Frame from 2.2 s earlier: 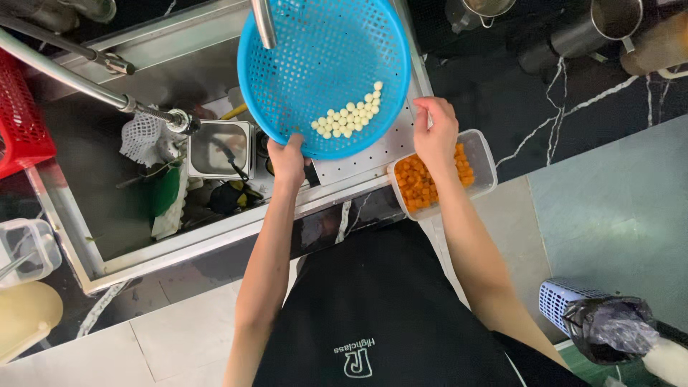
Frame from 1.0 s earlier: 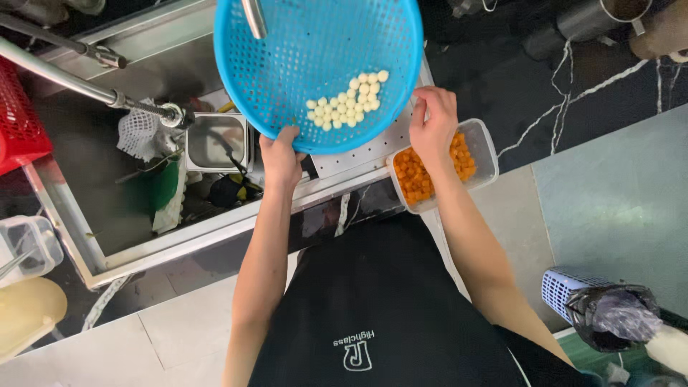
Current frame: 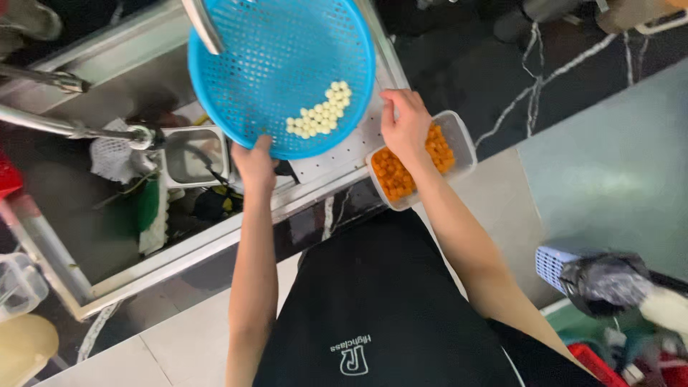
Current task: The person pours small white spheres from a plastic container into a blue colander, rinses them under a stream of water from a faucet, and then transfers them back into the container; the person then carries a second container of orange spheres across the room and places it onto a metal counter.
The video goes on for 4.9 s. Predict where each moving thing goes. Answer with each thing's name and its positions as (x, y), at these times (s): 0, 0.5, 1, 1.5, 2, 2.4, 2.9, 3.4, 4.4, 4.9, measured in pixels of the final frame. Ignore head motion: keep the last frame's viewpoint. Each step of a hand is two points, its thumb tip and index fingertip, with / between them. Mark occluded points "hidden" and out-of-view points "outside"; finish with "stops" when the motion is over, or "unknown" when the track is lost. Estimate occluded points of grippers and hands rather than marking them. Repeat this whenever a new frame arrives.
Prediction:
blue plastic colander: (282, 71) (275, 74) (278, 88) (267, 71) (267, 71) (267, 71) (267, 71) (267, 71) hidden hidden
clear rectangular plastic container: (423, 160) (423, 160) (421, 163) (419, 171) (424, 179) (421, 204) (366, 329) outside outside outside
batch of orange food pieces: (407, 167) (407, 167) (406, 168) (399, 167) (406, 166) (398, 188) (356, 281) outside outside outside
left hand: (270, 140)/(259, 128) (270, 151)/(252, 142) (279, 151)/(266, 151) (288, 155)/(264, 178) (379, 172)/(363, 170) (379, 204)/(361, 203) (333, 335)/(328, 316) outside outside outside
right hand: (389, 104)/(383, 102) (442, 97)/(440, 91) (433, 139)/(428, 124) (437, 151)/(424, 130) (438, 139)/(416, 125) (429, 159)/(405, 147) (362, 267)/(337, 257) outside outside outside

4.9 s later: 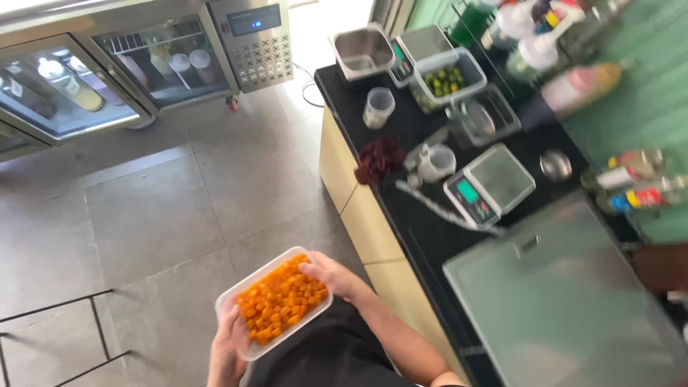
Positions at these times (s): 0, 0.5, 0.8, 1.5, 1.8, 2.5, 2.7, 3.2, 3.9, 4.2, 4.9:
clear rectangular plastic container: (275, 302) (246, 137) (302, 59) outside outside outside outside outside outside outside outside
batch of orange food pieces: (279, 299) (253, 154) (308, 83) outside outside outside (363, 2) (331, 18) stops
left hand: (241, 311)/(244, 294) (217, 144)/(220, 137) (257, 46)/(270, 47) (340, 73)/(334, 22) (342, 80)/(336, 28) (341, 83)/(332, 30) (342, 89)/(331, 29) (340, 80)/(329, 25) (339, 78)/(331, 27) (340, 76)/(332, 26) (340, 84)/(332, 24)
right hand: (304, 268)/(299, 263) (277, 101)/(280, 117) (334, 44)/(341, 40) outside outside outside outside outside outside outside outside

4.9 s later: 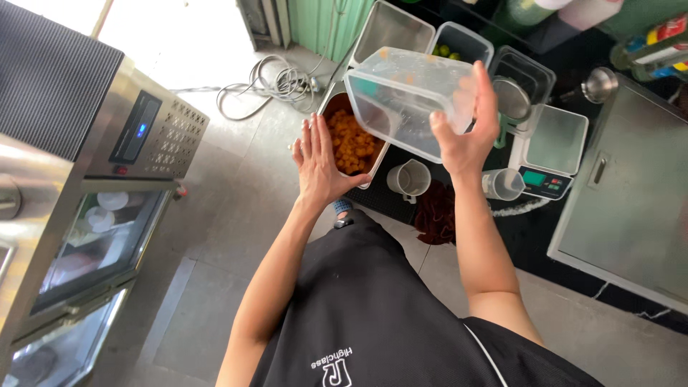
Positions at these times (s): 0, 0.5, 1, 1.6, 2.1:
clear rectangular plastic container: (411, 103) (413, 133) (368, 151) (366, 145) (378, 129)
left hand: (372, 184)/(319, 123) (353, 156)/(340, 130) (375, 159)/(394, 136) (353, 163)/(352, 155) (351, 152)/(354, 140)
right hand: (439, 116)/(479, 73) (471, 136)/(484, 118) (416, 156)/(436, 130) (392, 158)/(447, 114) (395, 163)/(459, 112)

